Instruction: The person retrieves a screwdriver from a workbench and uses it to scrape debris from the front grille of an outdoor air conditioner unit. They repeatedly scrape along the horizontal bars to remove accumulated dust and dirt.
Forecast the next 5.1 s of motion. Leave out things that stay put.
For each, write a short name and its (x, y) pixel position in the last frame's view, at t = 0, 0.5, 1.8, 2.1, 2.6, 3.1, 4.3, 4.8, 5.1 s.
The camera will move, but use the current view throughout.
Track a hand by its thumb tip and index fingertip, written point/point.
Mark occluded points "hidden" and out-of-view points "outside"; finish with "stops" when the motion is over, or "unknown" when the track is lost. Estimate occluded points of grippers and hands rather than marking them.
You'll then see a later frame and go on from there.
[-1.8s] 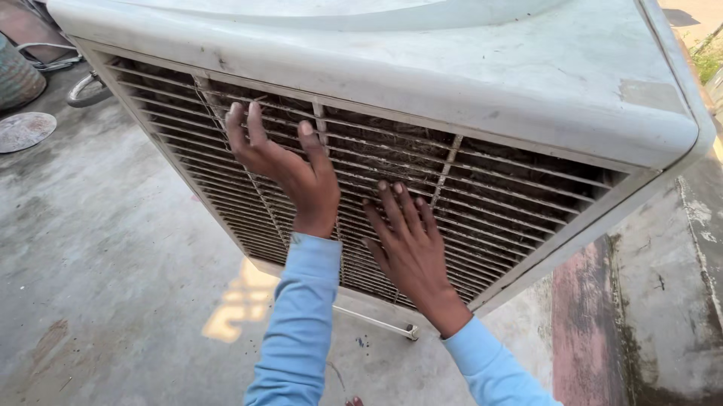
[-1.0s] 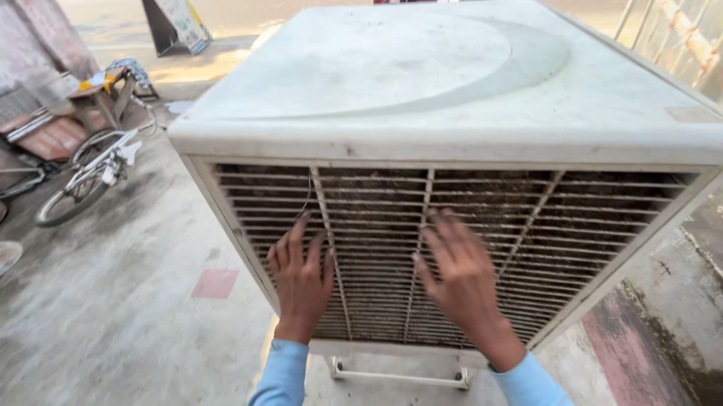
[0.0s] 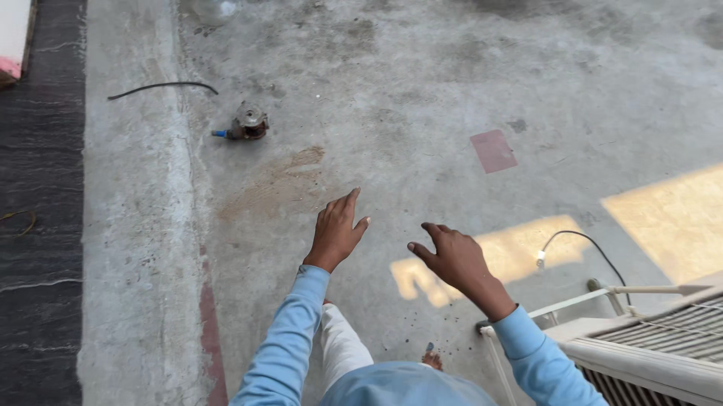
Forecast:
left hand: (370, 219)/(357, 186) (225, 183)/(206, 161) outside outside outside outside outside outside outside
right hand: (412, 244)/(427, 224) (263, 161)/(282, 150) outside outside outside outside outside outside outside

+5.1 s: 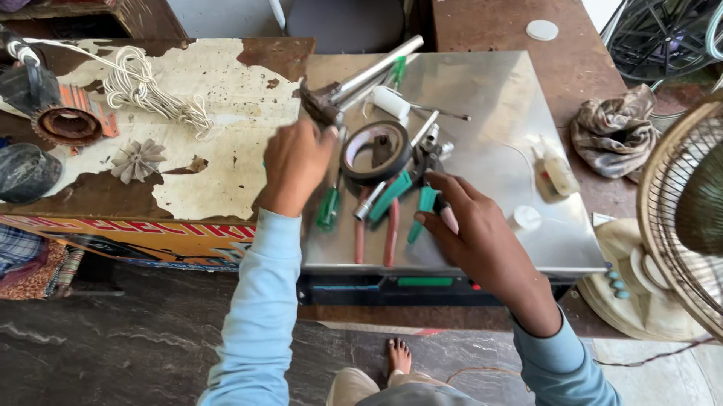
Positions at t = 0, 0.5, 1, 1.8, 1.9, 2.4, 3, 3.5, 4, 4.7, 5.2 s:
green-handled screwdriver: (332, 189) (334, 190) (316, 175) (418, 176) (430, 165) (445, 262) outside outside outside hidden hidden
black tape roll: (376, 152) (380, 147) (440, 161) (460, 168) (460, 168) hidden hidden hidden hidden hidden hidden
left hand: (335, 134)/(319, 137) (364, 185)/(348, 182) (367, 171)/(357, 175) (407, 96)/(400, 98) (429, 89)/(438, 110) (417, 167)/(457, 166) outside outside outside unknown
right hand: (423, 219)/(430, 179) (389, 184)/(389, 173) (402, 183)/(413, 157) (453, 203)/(453, 195) (461, 200)/(456, 185) (501, 295)/(458, 293) outside outside outside unknown

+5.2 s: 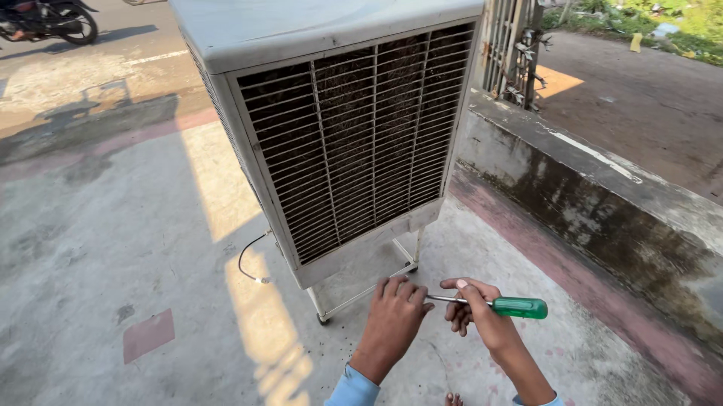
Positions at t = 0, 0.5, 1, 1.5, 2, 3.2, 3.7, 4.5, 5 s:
green-handled screwdriver: (486, 303) (464, 157) (485, 90) (496, 35) (485, 9) (485, 45) (481, 71) (469, 82) (484, 82)
left hand: (428, 306)/(421, 295) (354, 71)/(333, 39) (367, 71)/(325, 51) (426, 57)/(427, 65) (428, 58)/(421, 60) (428, 57)/(424, 60) (416, 68)/(407, 70) (420, 68)/(410, 69) (420, 61)/(414, 67)
right hand: (462, 285)/(443, 290) (443, 147)/(434, 148) (469, 69)/(466, 67) (470, 32)/(461, 42) (458, 21)/(456, 33) (459, 42)/(455, 49) (460, 52)/(454, 53) (449, 58)/(443, 59) (463, 60)/(457, 61)

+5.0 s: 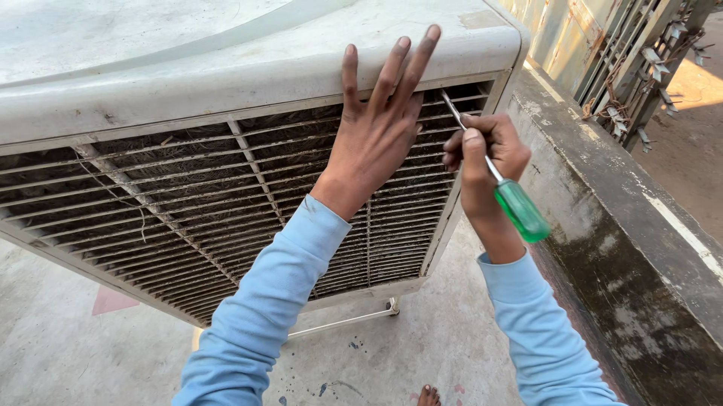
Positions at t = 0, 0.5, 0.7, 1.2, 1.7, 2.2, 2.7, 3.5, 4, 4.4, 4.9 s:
green-handled screwdriver: (498, 178) (524, 93) (504, 137) (488, 157) (533, 78) (488, 162) (526, 136) (451, 183) (504, 94) (455, 170) (499, 120)
left hand: (408, 105)/(395, 113) (407, 110)/(395, 112) (413, 110)/(400, 105) (419, 107)/(406, 113) (403, 108)/(399, 113) (402, 111)/(406, 100) (400, 113)/(426, 85) (391, 115)/(392, 96) (386, 123)/(391, 95) (389, 124)/(393, 89) (378, 119)/(380, 108)
right hand: (472, 130)/(463, 126) (477, 82)/(463, 97) (468, 98)/(456, 99) (464, 114)/(456, 113) (487, 77)/(475, 94) (480, 114)/(478, 112) (487, 106)/(478, 112) (448, 134)/(452, 134) (453, 85)/(444, 89) (432, 123)/(433, 124) (447, 98)/(446, 98)

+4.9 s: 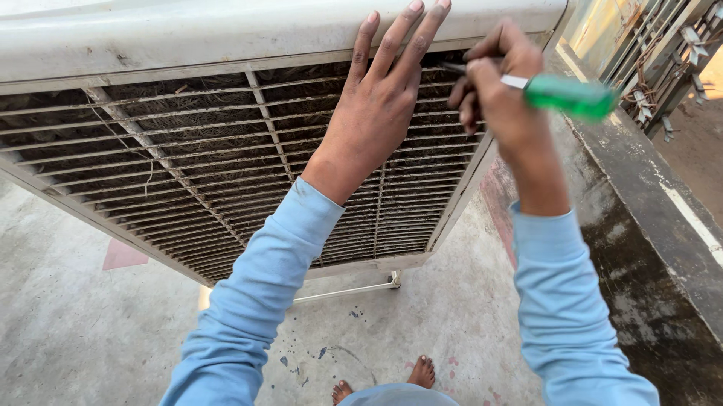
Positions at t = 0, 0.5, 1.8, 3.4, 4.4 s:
green-handled screwdriver: (526, 86) (475, 128) (562, 148) (538, 186) (556, 191)
left hand: (397, 80)/(401, 68) (403, 80)/(407, 61) (336, 29)/(320, 35) (354, 35)/(315, 25) (335, 41)/(301, 43)
right hand: (474, 59)/(472, 59) (457, 79)/(456, 84) (506, 101)/(501, 100) (507, 117)/(503, 120) (517, 121)/(513, 125)

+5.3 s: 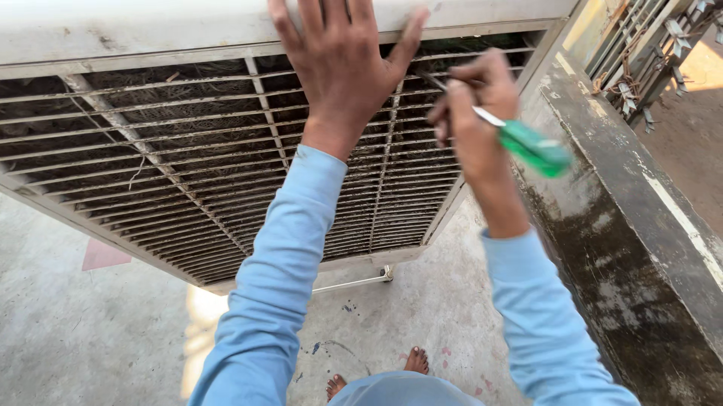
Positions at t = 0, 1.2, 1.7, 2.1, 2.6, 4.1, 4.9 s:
green-handled screwdriver: (500, 125) (561, 105) (508, 137) (497, 167) (500, 187) (467, 194) (458, 180)
left hand: (407, 5)/outside (395, 59)/outside (387, 67)/outside (391, 65)/outside (389, 66)/outside (398, 62)/outside (390, 61)/outside
right hand: (467, 82)/(467, 84) (509, 74)/(507, 68) (475, 99)/(474, 96) (468, 115)/(466, 117) (479, 126)/(477, 129) (453, 136)/(449, 139) (445, 126)/(444, 126)

